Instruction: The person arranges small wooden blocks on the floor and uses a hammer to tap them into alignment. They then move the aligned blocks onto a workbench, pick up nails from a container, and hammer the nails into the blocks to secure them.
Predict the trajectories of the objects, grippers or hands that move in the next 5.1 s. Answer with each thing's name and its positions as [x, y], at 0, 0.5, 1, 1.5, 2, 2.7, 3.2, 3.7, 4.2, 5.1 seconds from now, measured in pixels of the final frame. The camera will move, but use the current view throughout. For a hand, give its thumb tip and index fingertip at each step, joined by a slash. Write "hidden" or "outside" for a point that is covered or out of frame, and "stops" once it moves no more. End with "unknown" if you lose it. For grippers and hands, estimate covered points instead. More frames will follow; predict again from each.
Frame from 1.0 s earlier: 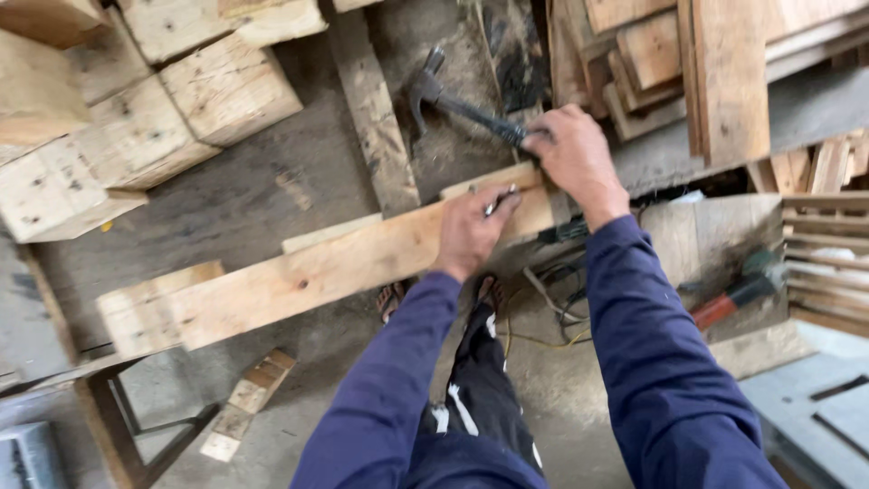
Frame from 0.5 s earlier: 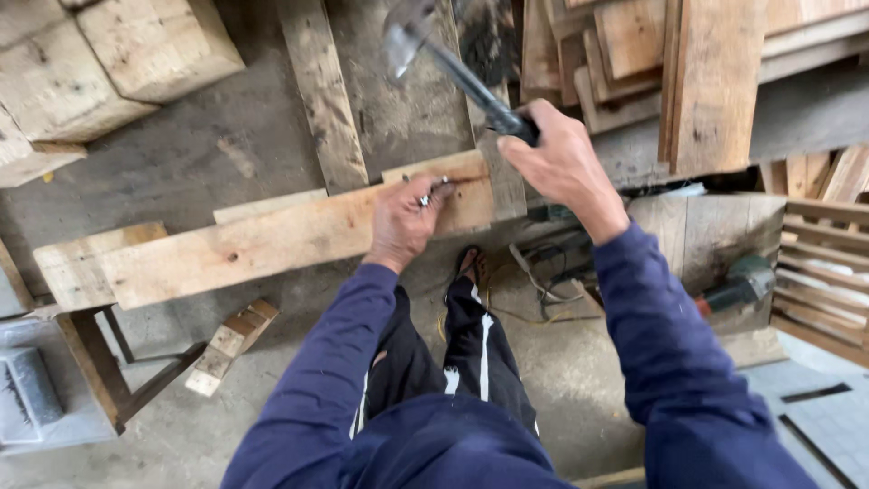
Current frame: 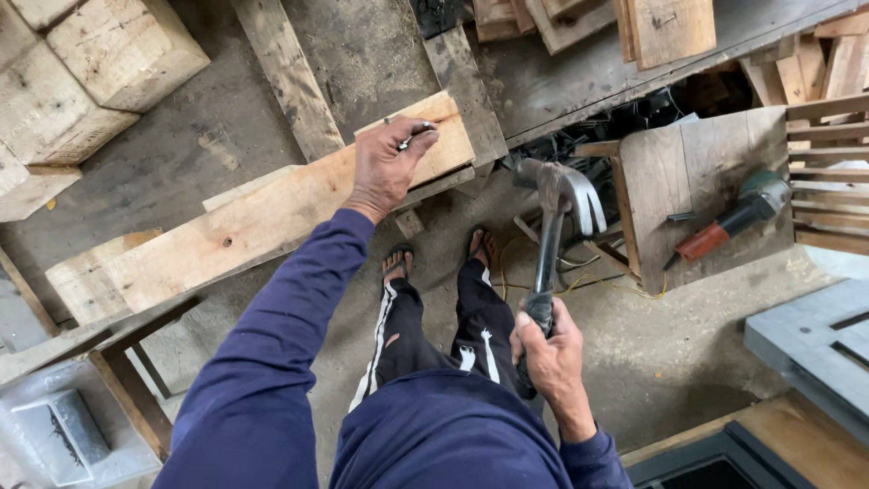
claw hammer with black grip: [549, 251] [499, 257] [509, 233] [539, 246] [528, 254] [495, 231] [492, 216] [498, 225] [480, 221] [471, 226]
bunch of metal nails: [414, 136] [436, 151] [436, 153] [412, 142] [397, 141] [377, 141] [358, 126] [363, 123] [360, 117] [356, 141]
left hand: [435, 136]/[431, 129] [447, 152]/[446, 142] [446, 152]/[447, 146] [429, 139]/[429, 114] [441, 176]/[405, 112] [394, 136]/[377, 117] [371, 116]/[375, 120] [369, 121]/[370, 112] [371, 117]/[367, 106] [381, 140]/[380, 137]
right hand: [520, 309]/[522, 300] [486, 314]/[491, 307] [492, 289]/[494, 289] [511, 304]/[504, 303] [516, 308]/[508, 314] [486, 286]/[484, 290] [489, 267]/[491, 280] [496, 273]/[496, 285] [467, 265]/[472, 278] [469, 280]/[475, 287]

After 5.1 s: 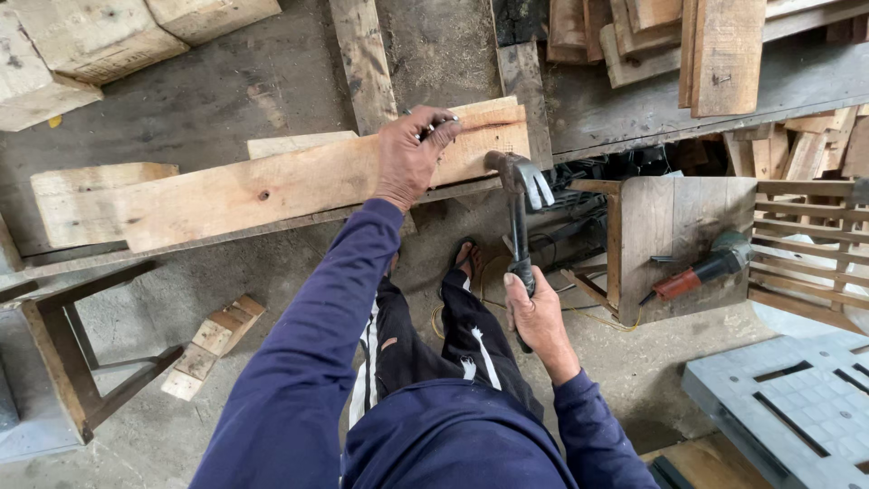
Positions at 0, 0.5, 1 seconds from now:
claw hammer with black grip: [519, 231] [510, 214] [504, 205]
left hand: [458, 131]/[455, 129] [461, 142]/[460, 131] [392, 108]/[401, 111]
right hand: [509, 282]/[511, 290] [506, 267]/[514, 277] [513, 248]/[520, 265]

